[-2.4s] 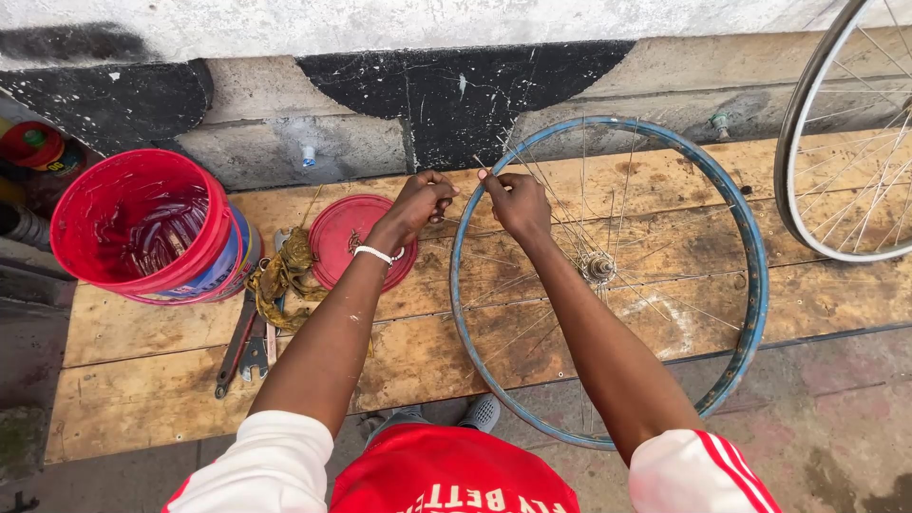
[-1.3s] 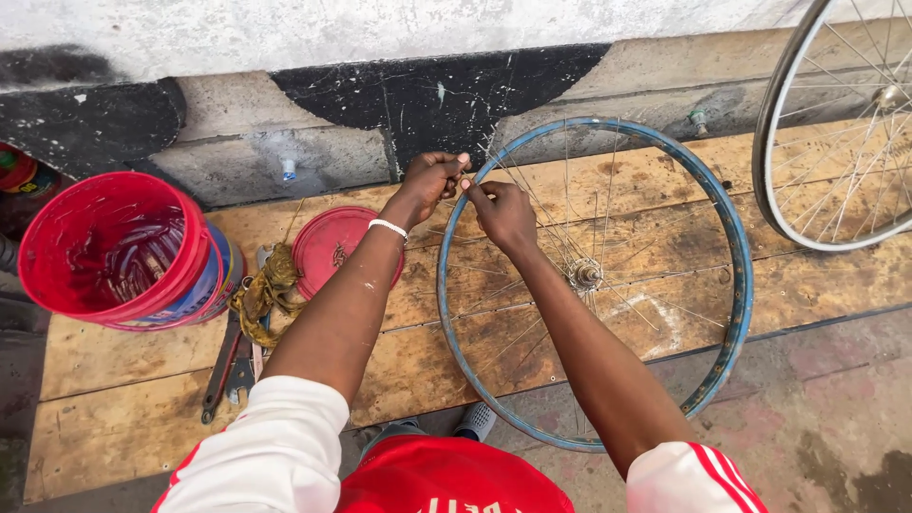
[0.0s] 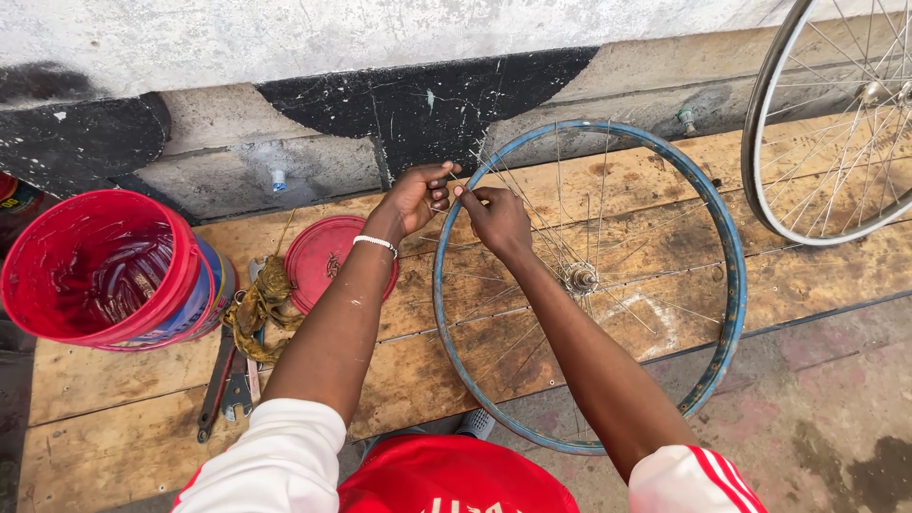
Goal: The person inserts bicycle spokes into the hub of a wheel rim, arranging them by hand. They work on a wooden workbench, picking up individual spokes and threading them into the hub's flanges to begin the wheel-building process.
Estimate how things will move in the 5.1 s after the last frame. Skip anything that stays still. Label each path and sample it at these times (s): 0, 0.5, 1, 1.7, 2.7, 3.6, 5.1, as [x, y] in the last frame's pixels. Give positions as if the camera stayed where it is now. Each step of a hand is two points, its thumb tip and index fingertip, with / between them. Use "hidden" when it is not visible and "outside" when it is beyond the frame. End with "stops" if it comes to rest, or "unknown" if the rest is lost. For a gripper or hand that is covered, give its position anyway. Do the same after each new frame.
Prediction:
blue bicycle rim: [589, 286] [589, 286] [589, 285] [591, 290] [588, 296] [557, 283] [566, 293]
silver wheel hub with spokes: [579, 278] [579, 278] [579, 278] [579, 278] [579, 278] [629, 252] [625, 210]
left hand: [455, 164]/[458, 170] [455, 162]/[460, 170] [449, 157]/[460, 164] [365, 179]/[373, 188] [449, 250]/[434, 237] [415, 226]/[420, 220] [631, 232]/[625, 214]
right hand: [462, 189]/[461, 206] [460, 190]/[459, 210] [460, 189]/[460, 209] [456, 198]/[460, 214] [472, 228]/[474, 215] [619, 257]/[616, 242] [887, 253]/[832, 231]

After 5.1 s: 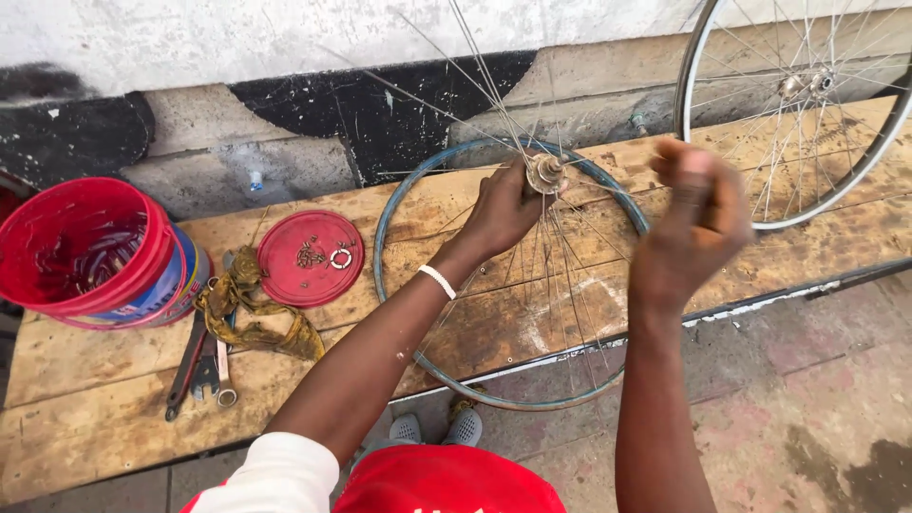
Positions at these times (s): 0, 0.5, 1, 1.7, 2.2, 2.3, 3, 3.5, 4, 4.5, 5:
silver wheel hub with spokes: [543, 174] [499, 173] [502, 170] [535, 131] [538, 150] [533, 153] [545, 141] [538, 136] [535, 137] [519, 143] [527, 138]
left hand: [552, 195]/[547, 180] [476, 180]/[485, 157] [483, 186]/[485, 160] [509, 133]/[521, 101] [509, 172]/[541, 113] [503, 176]/[536, 102] [521, 147]/[532, 123] [514, 143]/[511, 128] [469, 144]/[471, 79] [439, 124]/[404, 43] [361, 58]/[245, 33]
right hand: [700, 156]/[670, 150] [557, 217]/[556, 210] [602, 204]/[596, 208] [561, 209]/[531, 219] [608, 194]/[620, 204] [614, 191]/[640, 196] [597, 167]/[595, 160] [543, 155]/[557, 117] [535, 159]/[547, 122] [523, 169]/[540, 135] [530, 165]/[548, 131]

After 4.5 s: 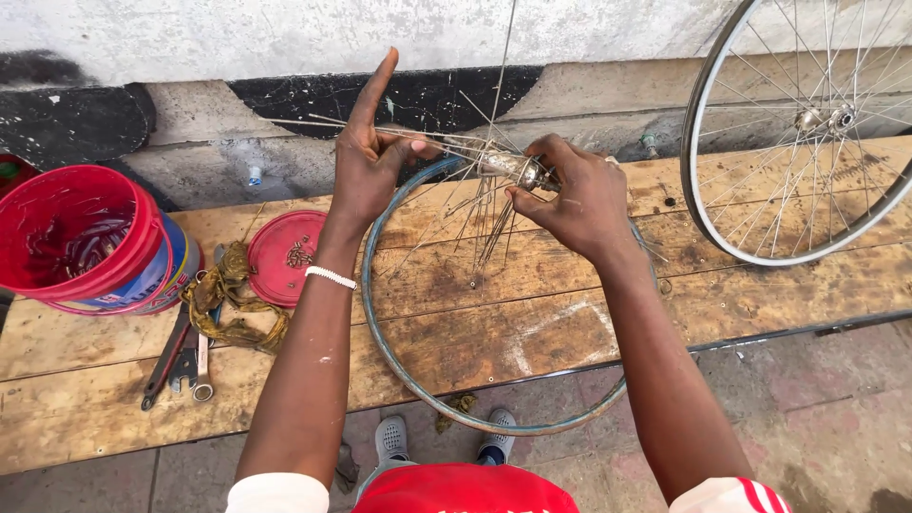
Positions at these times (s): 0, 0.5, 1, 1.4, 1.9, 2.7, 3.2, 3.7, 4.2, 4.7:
silver wheel hub with spokes: [507, 165] [515, 161] [511, 154] [503, 151] [518, 155] [478, 200] [464, 169] [506, 210] [505, 207] [474, 166]
bunch of loose metal spokes: hidden hidden hidden hidden hidden hidden [616, 258] [600, 280] [599, 229] hidden
left hand: [425, 141]/[388, 58] [347, 69]/[230, 37] [313, 79]/[302, 54] [487, 218]/[479, 164] [457, 197]/[467, 167] [483, 141]/[472, 166] [485, 156]/[482, 138] [513, 217]/[509, 173] [507, 210]/[492, 153] [477, 165]/[452, 144]
right hand: [510, 191]/[531, 157] [517, 188]/[539, 155] [519, 175]/[530, 140] [516, 176]/[522, 136] [533, 169]/[522, 140] [495, 192]/[481, 159] [513, 207]/[499, 205] [567, 278]/[556, 271] [573, 237]/[577, 237] [575, 219]/[570, 213]

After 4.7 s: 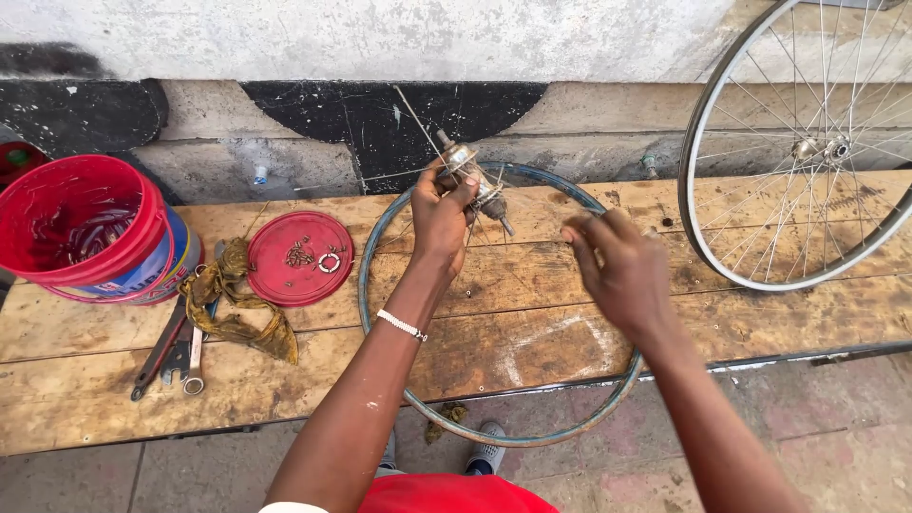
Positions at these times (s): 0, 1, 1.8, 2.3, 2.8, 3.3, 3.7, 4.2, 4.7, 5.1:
silver wheel hub with spokes: [473, 178] [492, 186] [508, 191] [491, 176] [503, 190] [504, 204] [525, 233] [529, 242] [520, 220] [513, 203]
bunch of loose metal spokes: hidden hidden [610, 157] hidden hidden hidden [526, 141] [505, 122] [486, 106] [487, 103]
left hand: [476, 178]/[454, 156] [480, 186]/[471, 156] [505, 198]/[483, 158] [489, 173]/[471, 150] [499, 186]/[493, 171] [502, 183]/[503, 167] [523, 207]/[528, 191] [528, 213]/[535, 200] [501, 188]/[513, 182] [492, 169]/[500, 176]
right hand: [570, 235]/[566, 229] [523, 196]/[509, 190] [589, 163]/[576, 161] [615, 155]/[611, 149] [515, 223]/[521, 219] [528, 197]/[518, 190] [512, 97]/[510, 117] [463, 49]/[485, 59] [481, 113]/[496, 123] [487, 124]/[488, 130]

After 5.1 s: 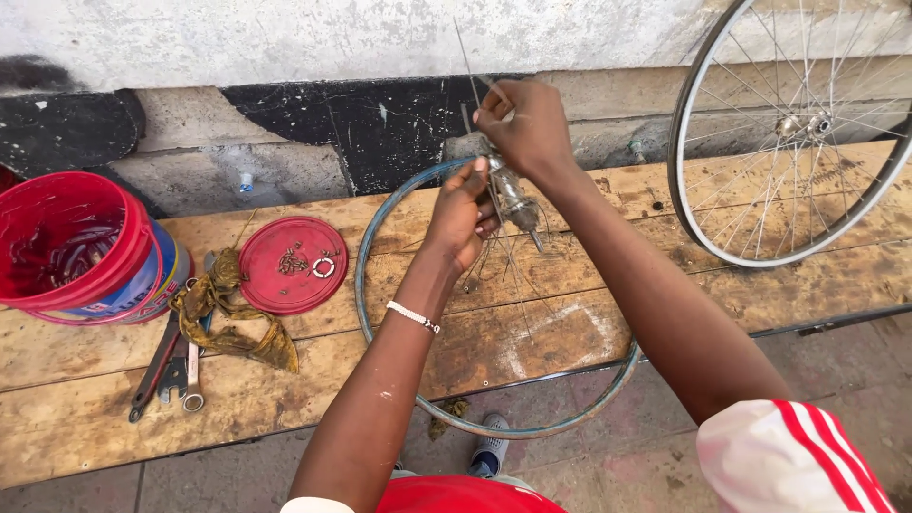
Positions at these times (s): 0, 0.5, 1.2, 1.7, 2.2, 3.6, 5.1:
silver wheel hub with spokes: [509, 194] [489, 154] [462, 135] [490, 140] [525, 163] [542, 225] [544, 190]
bunch of loose metal spokes: [477, 94] [527, 177] [611, 209] [560, 184] [560, 177] [591, 83] [563, 182]
left hand: [485, 161]/[494, 168] [469, 142]/[481, 143] [423, 124]/[441, 106] [451, 133]/[469, 112] [496, 142]/[520, 129] [553, 235]/[545, 187] [527, 170]/[519, 178]
right hand: [478, 115]/[480, 121] [496, 175]/[504, 173] [606, 218]/[612, 210] [539, 183]/[542, 184] [542, 160]/[546, 166] [619, 12]/[605, 20] [532, 222]/[554, 194]

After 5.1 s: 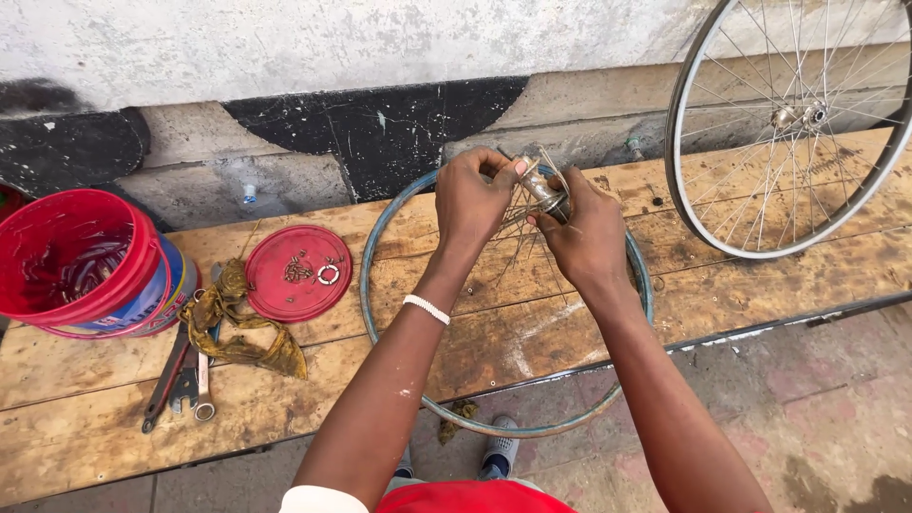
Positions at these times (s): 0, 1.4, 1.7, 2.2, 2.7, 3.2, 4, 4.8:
silver wheel hub with spokes: [540, 188] [537, 187] [542, 193] [550, 180] [516, 161] [505, 147] [510, 156] [486, 166]
bunch of loose metal spokes: [559, 180] [564, 182] [580, 189] [583, 170] [570, 165] [538, 156] [698, 138] [578, 181]
left hand: [523, 170]/[515, 178] [463, 71]/[458, 88] [340, 19]/[353, 37] [318, 40]/[350, 60] [461, 111]/[485, 117] [471, 104]/[505, 105] [529, 166]/[518, 145] [493, 166]/[472, 170]
right hand: [530, 220]/[551, 192] [530, 222]/[554, 203] [538, 226]/[556, 204] [537, 212]/[562, 193] [521, 187]/[530, 160] [505, 173]/[502, 173] [704, 94]/[670, 113] [545, 192]/[554, 183]

